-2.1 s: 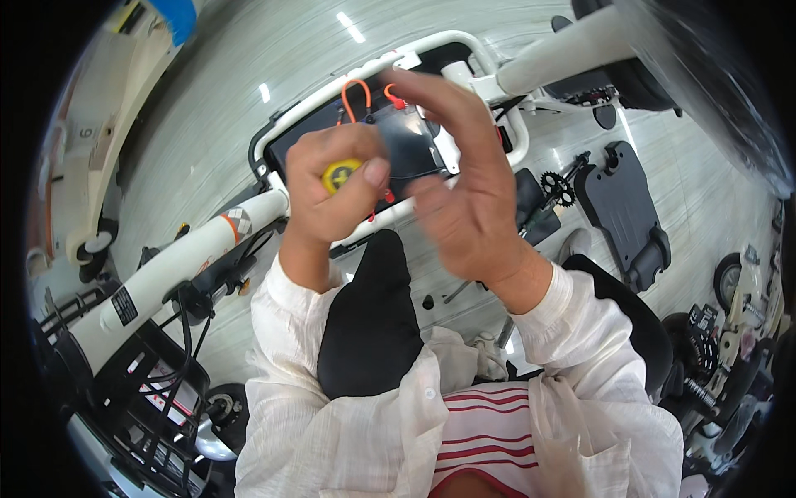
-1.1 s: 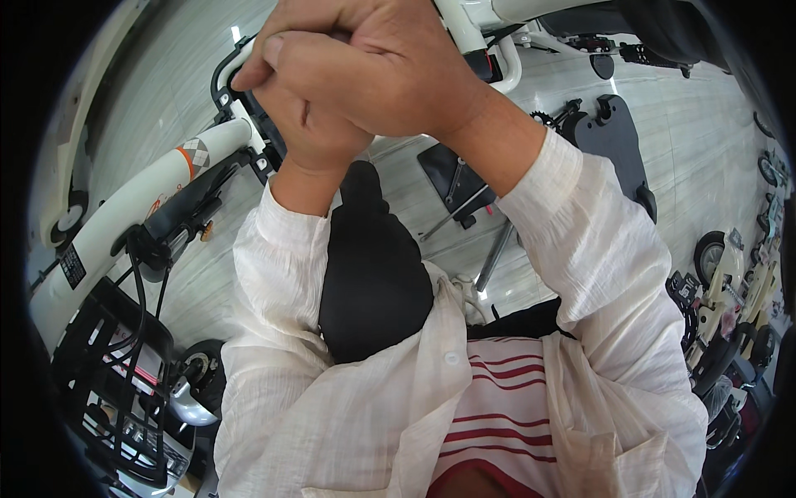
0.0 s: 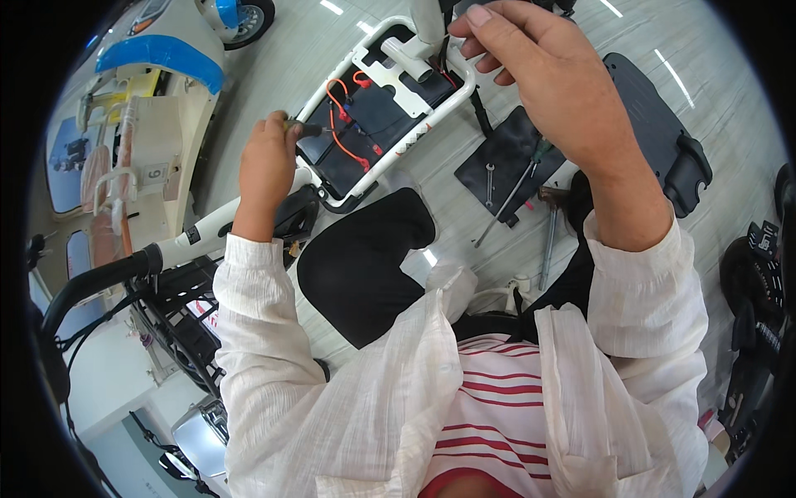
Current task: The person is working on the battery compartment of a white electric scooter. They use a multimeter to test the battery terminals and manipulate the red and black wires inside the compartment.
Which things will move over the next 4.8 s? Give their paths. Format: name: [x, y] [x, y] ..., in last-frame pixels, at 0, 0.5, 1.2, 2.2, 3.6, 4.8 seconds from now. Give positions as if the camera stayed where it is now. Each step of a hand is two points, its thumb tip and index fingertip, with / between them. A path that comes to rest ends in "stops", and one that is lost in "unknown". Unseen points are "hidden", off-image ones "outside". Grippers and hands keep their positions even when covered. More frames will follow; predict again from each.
yellow and black screwdriver: [306, 129] [306, 127] [299, 132] [287, 133] [297, 125] [297, 127]
left hand: [293, 129]/[282, 119] [290, 110]/[278, 106] [281, 122]/[263, 112] [288, 129]/[258, 114] [292, 116]/[276, 106] [287, 120]/[273, 110]
right hand: [476, 13]/[471, 41] outside/[547, 32] [575, 43]/[560, 42] [444, 315]/[435, 282] [503, 208]/[517, 188] [497, 205]/[510, 180]

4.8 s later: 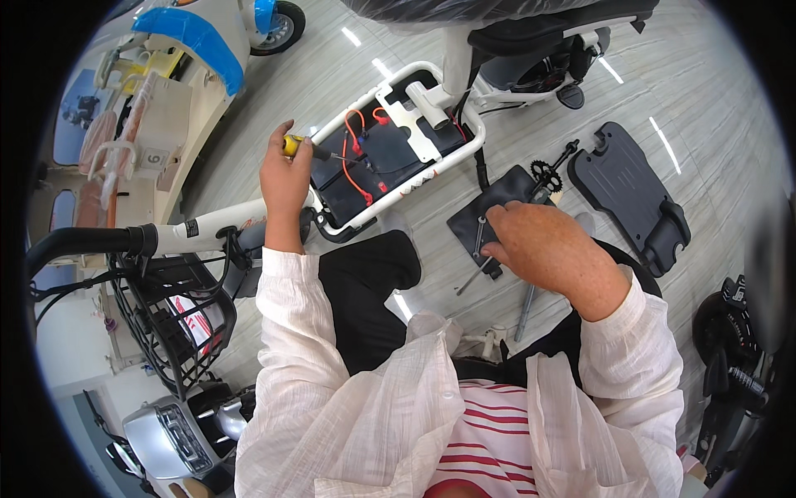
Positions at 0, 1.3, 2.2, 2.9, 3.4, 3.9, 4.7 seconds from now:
yellow and black screwdriver: [311, 151] [303, 152] [289, 149] [270, 159] [237, 150] hidden hidden
left hand: [303, 142]/[291, 128] [290, 144]/[283, 133] [273, 131]/[272, 132] [255, 147]/[251, 146] [246, 146]/[244, 144] [256, 142]/[252, 141] [276, 138]/[272, 135]
right hand: [492, 252]/[505, 231] [483, 261]/[488, 252] [599, 31]/[598, 32] [595, 20]/[607, 25] [601, 4]/[617, 20] [616, 3]/[621, 22] [628, 6]/[632, 29]

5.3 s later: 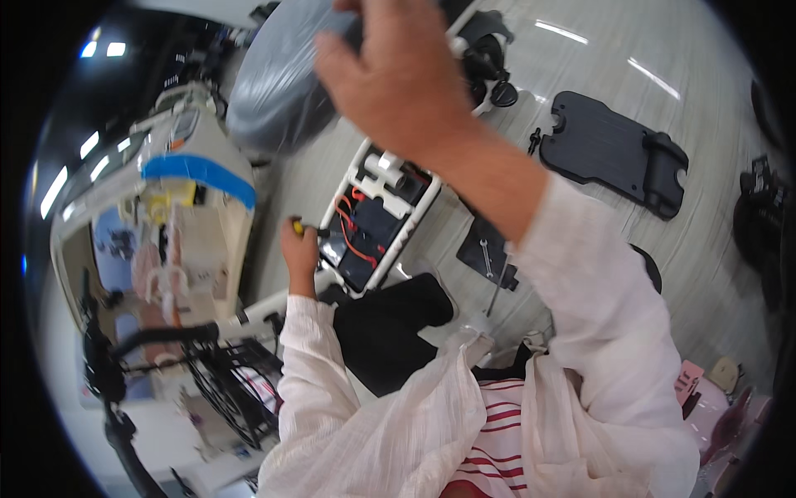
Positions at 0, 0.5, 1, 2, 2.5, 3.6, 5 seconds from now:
right hand: [323, 41]/outside [440, 199]/[447, 192] [431, 223]/[438, 211] [442, 236]/[449, 221] [445, 240]/[450, 223] [451, 248]/[460, 230] [461, 253]/[467, 234]

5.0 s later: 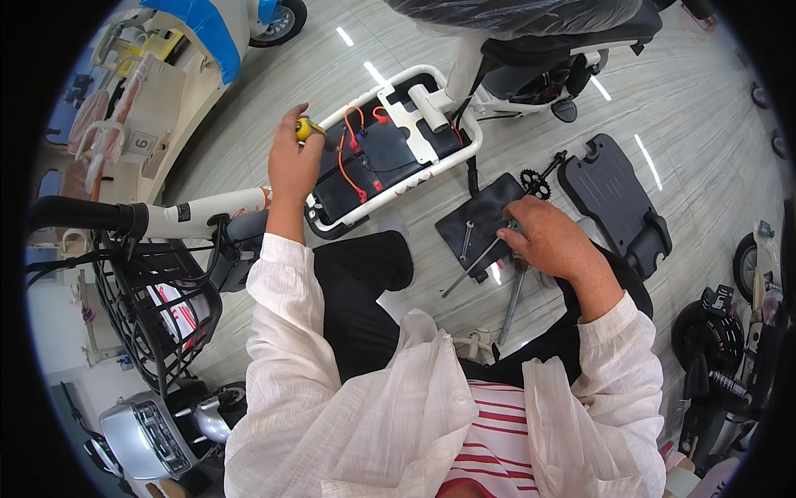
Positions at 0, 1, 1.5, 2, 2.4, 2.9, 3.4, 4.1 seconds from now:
left hand: [315, 128]/[305, 110] [316, 126]/[295, 112] [316, 127]/[299, 114] [311, 128]/[294, 116] [309, 128]/[286, 119] [319, 125]/[292, 120] [316, 122]/[287, 121] [312, 134]/[304, 108]

